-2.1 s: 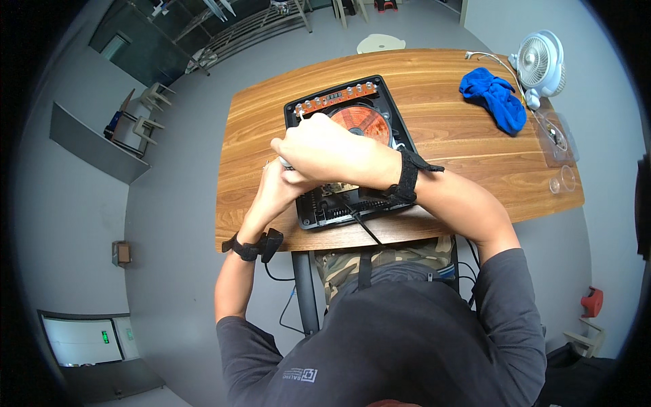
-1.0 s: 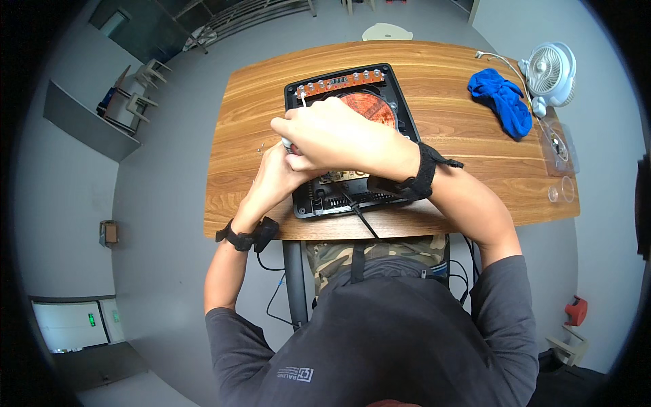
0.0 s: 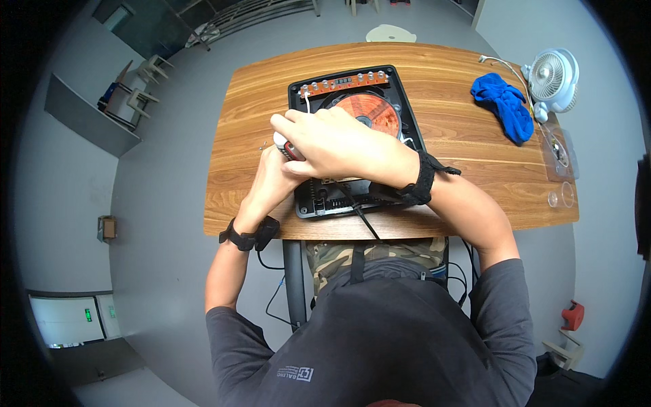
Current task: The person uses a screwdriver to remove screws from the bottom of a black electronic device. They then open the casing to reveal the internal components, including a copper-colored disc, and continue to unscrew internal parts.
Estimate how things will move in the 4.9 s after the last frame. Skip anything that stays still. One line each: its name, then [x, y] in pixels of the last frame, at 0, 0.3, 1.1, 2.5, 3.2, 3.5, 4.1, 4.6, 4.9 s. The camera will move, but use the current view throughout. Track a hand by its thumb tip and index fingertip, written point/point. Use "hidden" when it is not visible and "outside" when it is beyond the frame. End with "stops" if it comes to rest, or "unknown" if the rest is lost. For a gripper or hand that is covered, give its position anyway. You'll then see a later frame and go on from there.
red and white screwdriver: [289, 149] [289, 142] [307, 127] [448, 137] [443, 139] [441, 128] stops
white ribbon cable: [308, 104] [308, 104] [308, 104] [308, 104] [308, 104] [308, 104] [304, 122] stops
left hand: [315, 163]/[304, 152] [318, 166]/[305, 150] [316, 177]/[315, 169] [264, 154]/[260, 153] [305, 156]/[303, 150] [316, 165]/[314, 160] stops
right hand: [287, 158]/[291, 132] [287, 153]/[292, 127] [293, 128]/[306, 98] [438, 117]/[450, 108] [433, 113]/[451, 104] [376, 140]/[373, 130] [340, 179]/[335, 172] stops

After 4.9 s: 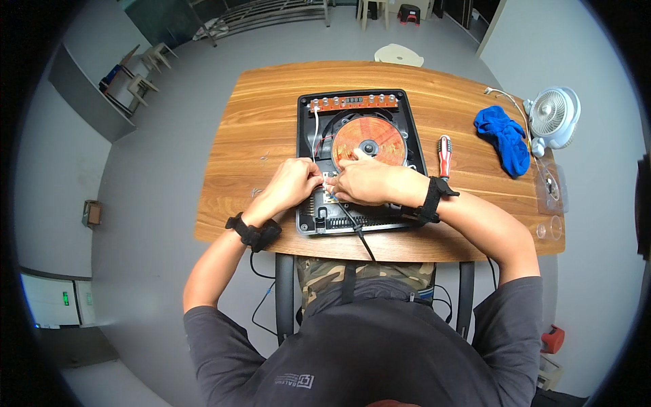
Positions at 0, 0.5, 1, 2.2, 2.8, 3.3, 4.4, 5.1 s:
copper coil disc: [368, 148] [368, 148] [368, 148] [368, 148] [370, 150] [376, 150] [312, 109] [260, 121]
cream circuit board: [337, 193] [337, 193] [337, 193] [337, 193] [375, 197] [380, 198] [273, 207] [247, 206]
black power cord: [361, 236] [361, 236] [361, 236] [361, 236] [361, 236] [361, 236] [268, 254] [249, 251]
left hand: [320, 180]/[316, 178] [321, 180]/[316, 178] [319, 190]/[316, 181] [315, 186]/[316, 176] [331, 209]/[328, 173] [332, 201]/[335, 168] [264, 212]/[245, 172] [250, 221]/[230, 191]
right hand: [338, 198]/[338, 192] [336, 198]/[339, 190] [335, 198]/[336, 189] [346, 183]/[339, 176] [371, 131]/[375, 118] [373, 118]/[378, 119] [337, 66]/[331, 76] [290, 78]/[287, 89]

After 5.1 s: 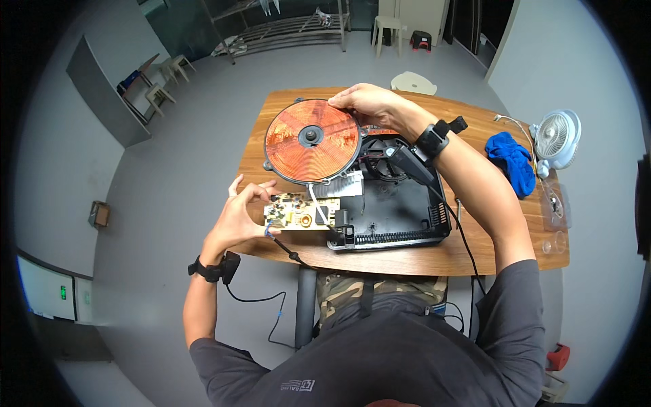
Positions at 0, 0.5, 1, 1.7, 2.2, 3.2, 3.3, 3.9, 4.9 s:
red and white screwdriver: [458, 207] [458, 207] [458, 207] [458, 207] [458, 207] [458, 189] [458, 187] [474, 137] [432, 121]
copper coil disc: [312, 137] [272, 159] [280, 176] [279, 185] stops
cream circuit board: [301, 212] [264, 216] [273, 219] [278, 221] [262, 218] stops
black power cord: [293, 255] [262, 252] [264, 248] [269, 248] [294, 255] stops
left hand: [281, 233]/[264, 202] [250, 236]/[236, 211] [263, 237]/[252, 214] [258, 241]/[253, 215] [230, 226]/[240, 206] [379, 159]/[381, 149] [381, 159]/[384, 149] stops
right hand: [327, 101]/[323, 111] [287, 129]/[286, 137] [292, 151]/[291, 156] [282, 162]/[296, 165] [318, 130]/[323, 133] [447, 169]/[463, 166] [447, 171]/[462, 168] [471, 120]/[481, 116] [425, 114]/[435, 103]

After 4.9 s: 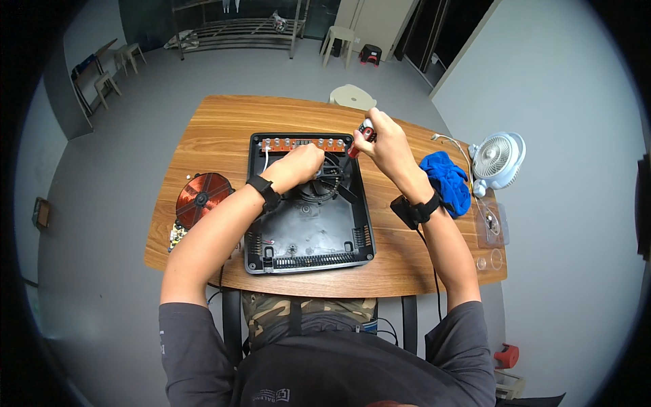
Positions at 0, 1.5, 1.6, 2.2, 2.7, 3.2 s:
red and white screwdriver: [357, 146] [354, 139] [354, 136] [349, 134] [353, 136] [355, 138]
left hand: [309, 176]/[311, 169] [364, 154]/[356, 146] [365, 155]/[355, 146] [354, 152]/[349, 143] [356, 159]/[351, 149] [353, 158]/[350, 150]
right hand: [355, 133]/[367, 122] [354, 123]/[367, 123] [354, 122]/[366, 121] [344, 123]/[364, 121] [354, 123]/[368, 123] [345, 131]/[369, 123]

